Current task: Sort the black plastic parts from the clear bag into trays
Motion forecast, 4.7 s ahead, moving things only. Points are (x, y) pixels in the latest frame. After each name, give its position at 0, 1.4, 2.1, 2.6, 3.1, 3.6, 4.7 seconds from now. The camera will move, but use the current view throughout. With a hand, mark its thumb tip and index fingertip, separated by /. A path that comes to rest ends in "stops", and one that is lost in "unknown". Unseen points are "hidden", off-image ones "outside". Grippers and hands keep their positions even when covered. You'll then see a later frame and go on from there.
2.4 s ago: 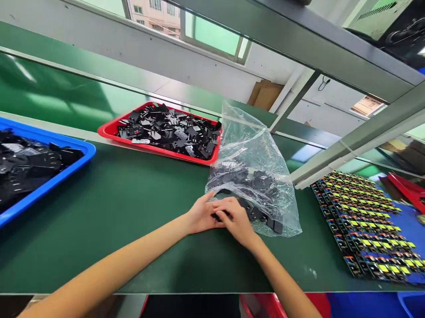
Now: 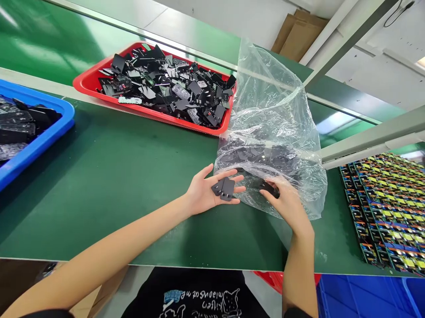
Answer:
handful of black plastic parts: (224, 188) (222, 189) (221, 193) (219, 198) (209, 192) (205, 188) (208, 183)
flat black plastic part: hidden hidden hidden (195, 161) (190, 137) (224, 171) (224, 168)
left hand: (216, 164)/(237, 171) (218, 166)/(237, 174) (218, 171)/(234, 177) (217, 172)/(232, 184) (206, 166)/(220, 179) (217, 168)/(218, 176) (217, 166)/(219, 168)
right hand: (262, 190)/(263, 183) (266, 193)/(266, 188) (225, 194)/(229, 189) (191, 157)/(204, 164) (185, 133)/(178, 130) (231, 170)/(232, 164) (248, 177)/(246, 168)

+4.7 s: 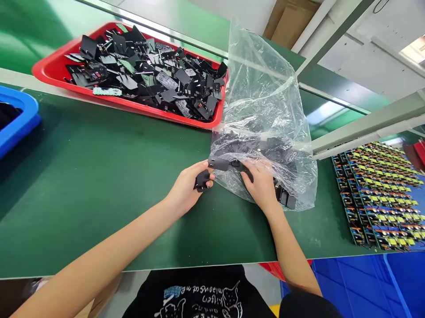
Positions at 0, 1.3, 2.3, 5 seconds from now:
handful of black plastic parts: (202, 180) (210, 185) (211, 192) (93, 229)
flat black plastic part: (218, 164) (222, 183) (230, 178) hidden
left hand: (210, 163)/(213, 164) (218, 168)/(216, 176) (225, 172)/(221, 184) (35, 195)/(71, 201)
right hand: (243, 172)/(241, 162) (223, 187)/(223, 178) (242, 175)/(238, 178) unknown

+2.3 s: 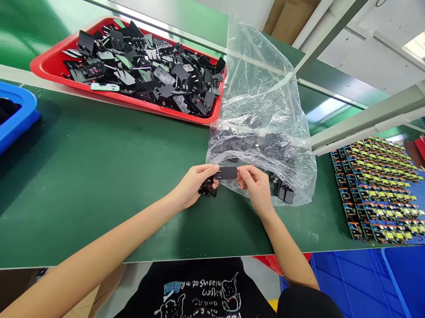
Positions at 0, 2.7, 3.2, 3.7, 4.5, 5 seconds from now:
handful of black plastic parts: (208, 186) (92, 221) hidden hidden hidden hidden
left hand: (222, 166)/(218, 178) (35, 187)/(70, 193) unknown

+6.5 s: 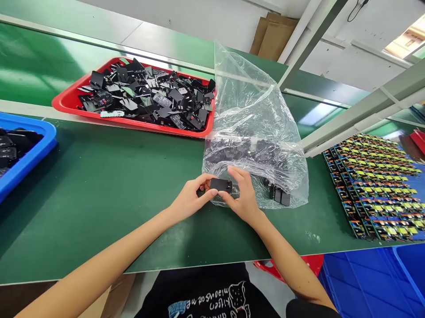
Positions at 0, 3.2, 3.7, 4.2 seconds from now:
handful of black plastic parts: (220, 185) hidden hidden (201, 169)

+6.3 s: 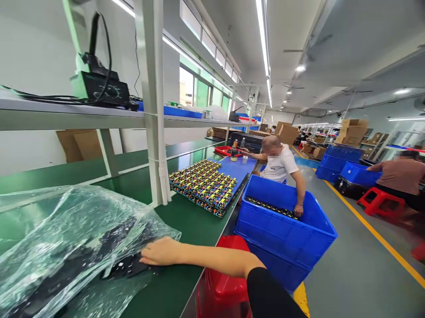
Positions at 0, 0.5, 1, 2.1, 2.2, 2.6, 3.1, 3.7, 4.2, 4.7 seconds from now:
flat black plastic part: hidden hidden hidden outside outside outside outside outside outside (98, 311)
right hand: (137, 265)/(146, 258) (116, 275)/(123, 283) outside outside outside outside outside outside outside (105, 306)/(115, 306)

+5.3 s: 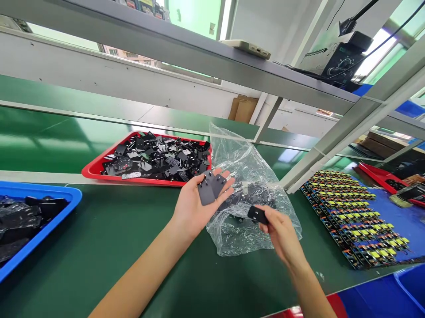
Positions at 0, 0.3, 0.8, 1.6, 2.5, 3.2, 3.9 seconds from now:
handful of black plastic parts: (211, 187) (210, 190) (214, 195) (217, 201) (219, 198) (206, 190) (205, 190)
flat black plastic part: (258, 215) (243, 192) (227, 186) (232, 194) (239, 175) (227, 172) (225, 172)
left hand: (207, 176)/(218, 169) (206, 178)/(217, 170) (215, 183)/(225, 177) (218, 186)/(227, 180) (217, 186)/(226, 181) (202, 178)/(208, 170) (203, 179)/(209, 171)
right hand: (263, 208)/(255, 215) (242, 170)/(234, 168) (239, 168)/(229, 165) (234, 183)/(227, 185) (246, 167)/(246, 177) (234, 177)/(239, 187) (231, 178)/(235, 187)

